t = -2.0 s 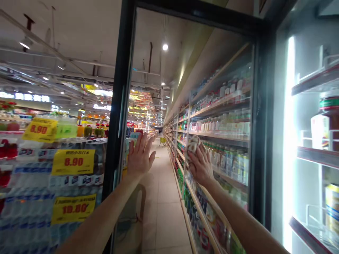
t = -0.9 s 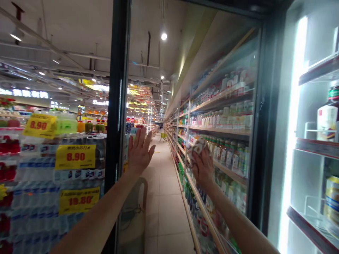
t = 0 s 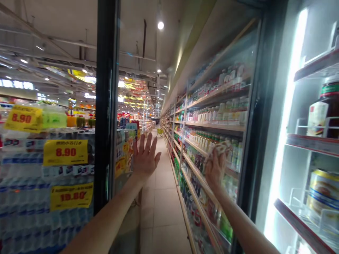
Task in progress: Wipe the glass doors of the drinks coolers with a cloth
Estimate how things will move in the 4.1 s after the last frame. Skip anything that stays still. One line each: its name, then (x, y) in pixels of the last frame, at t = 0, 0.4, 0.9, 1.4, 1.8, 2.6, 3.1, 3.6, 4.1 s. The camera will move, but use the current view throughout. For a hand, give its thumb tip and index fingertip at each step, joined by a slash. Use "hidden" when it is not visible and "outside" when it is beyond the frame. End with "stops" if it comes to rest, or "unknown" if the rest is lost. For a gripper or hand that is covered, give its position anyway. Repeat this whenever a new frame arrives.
crumpled beige patterned cloth: (219, 150) (233, 154) (227, 153) (230, 159) (191, 164) (221, 162) (207, 162) (230, 177) (225, 172)
left hand: (159, 152)/(157, 137) (159, 152)/(157, 138) (159, 153)/(157, 138) (159, 153)/(157, 139) (159, 153)/(157, 138) (160, 152)/(158, 138) (148, 168)/(151, 156) stops
right hand: (210, 161)/(214, 149) (221, 161)/(227, 151) (215, 161)/(220, 150) (218, 167)/(223, 156) (188, 178)/(185, 167) (212, 171)/(217, 160) (197, 175)/(201, 163) (218, 181)/(225, 171) (216, 178)/(222, 167)

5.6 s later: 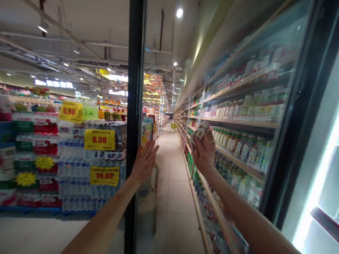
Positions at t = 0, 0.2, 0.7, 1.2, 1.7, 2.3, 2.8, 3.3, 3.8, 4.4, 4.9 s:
crumpled beige patterned cloth: (201, 133) (175, 166) (188, 157) (201, 150) (237, 138) (228, 127) (199, 133) (218, 117) (254, 114) (220, 123) (223, 110)
left hand: (153, 157)/(158, 146) (154, 157)/(159, 146) (166, 155)/(167, 143) (175, 156)/(176, 144) stops
right hand: (193, 150)/(192, 140) (181, 174)/(174, 169) (190, 168)/(184, 161) (203, 161)/(199, 151) (230, 152)/(229, 140) (226, 140)/(223, 131) (202, 144)/(196, 136) (213, 131)/(211, 120) (240, 127)/(245, 115) (214, 136)/(212, 126) (215, 126)/(214, 115)

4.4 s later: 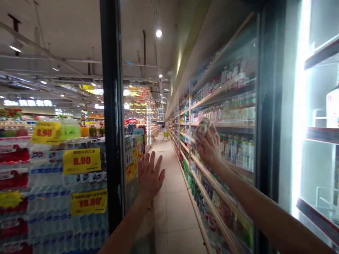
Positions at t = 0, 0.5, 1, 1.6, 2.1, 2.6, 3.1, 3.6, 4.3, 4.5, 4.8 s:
crumpled beige patterned cloth: (203, 130) (203, 118) (205, 116) (185, 131) (183, 129) (179, 132) (192, 132) (200, 125) (196, 139) (225, 128) (179, 157)
right hand: (199, 144)/(196, 134) (199, 134)/(196, 123) (198, 133)/(196, 122) (184, 145)/(180, 137) (184, 146)/(179, 136) (180, 147)/(175, 139) (192, 146)/(187, 137) (195, 142)/(192, 130) (197, 154)/(192, 146) (216, 139)/(218, 127) (183, 169)/(176, 163)

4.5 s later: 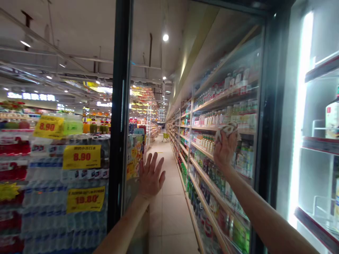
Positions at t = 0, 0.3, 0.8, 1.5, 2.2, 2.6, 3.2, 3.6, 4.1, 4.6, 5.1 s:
crumpled beige patterned cloth: (227, 133) (180, 158) (198, 171) (225, 179) (228, 181) (223, 175) (217, 168) (234, 172) (199, 177) (185, 186) (192, 179)
left hand: (163, 170)/(163, 158) (162, 170)/(163, 157) (163, 169)/(164, 157) (165, 189)/(168, 177) stops
right hand: (218, 142)/(220, 131) (183, 170)/(178, 164) (197, 184)/(194, 174) (218, 191)/(218, 178) (217, 191)/(222, 178) (212, 187)/(214, 175) (208, 181)/(209, 168) (227, 181)/(229, 170) (199, 191)/(194, 181) (187, 196)/(180, 188) (193, 194)/(187, 186)

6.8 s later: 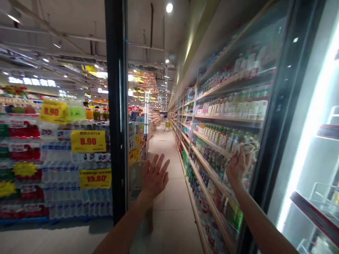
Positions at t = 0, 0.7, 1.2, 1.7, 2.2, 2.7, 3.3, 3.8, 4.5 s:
crumpled beige patterned cloth: (245, 150) (193, 153) (200, 140) (193, 150) (173, 176) (165, 168) (164, 149) (171, 141) (193, 180)
left hand: (166, 171)/(169, 160) (166, 171)/(169, 159) (198, 162)/(200, 144) (192, 155)/(195, 147) (173, 183)/(177, 175) (163, 179)/(167, 170) (163, 161)/(170, 153) (168, 154)/(175, 146) (188, 186)/(198, 179)
right hand: (234, 156)/(239, 145) (192, 166)/(187, 158) (197, 156)/(201, 142) (222, 148)/(230, 136) (221, 148)/(226, 137) stops

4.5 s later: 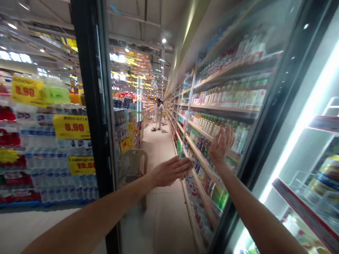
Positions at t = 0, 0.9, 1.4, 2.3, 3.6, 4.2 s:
crumpled beige patterned cloth: (183, 168) (165, 163) (168, 159) (160, 152) (158, 126) (165, 135)
left hand: (178, 174)/(189, 167) (160, 166)/(167, 162) (163, 164)/(170, 157) (155, 154)/(162, 147) (157, 134)/(162, 120) (163, 140)/(170, 129)

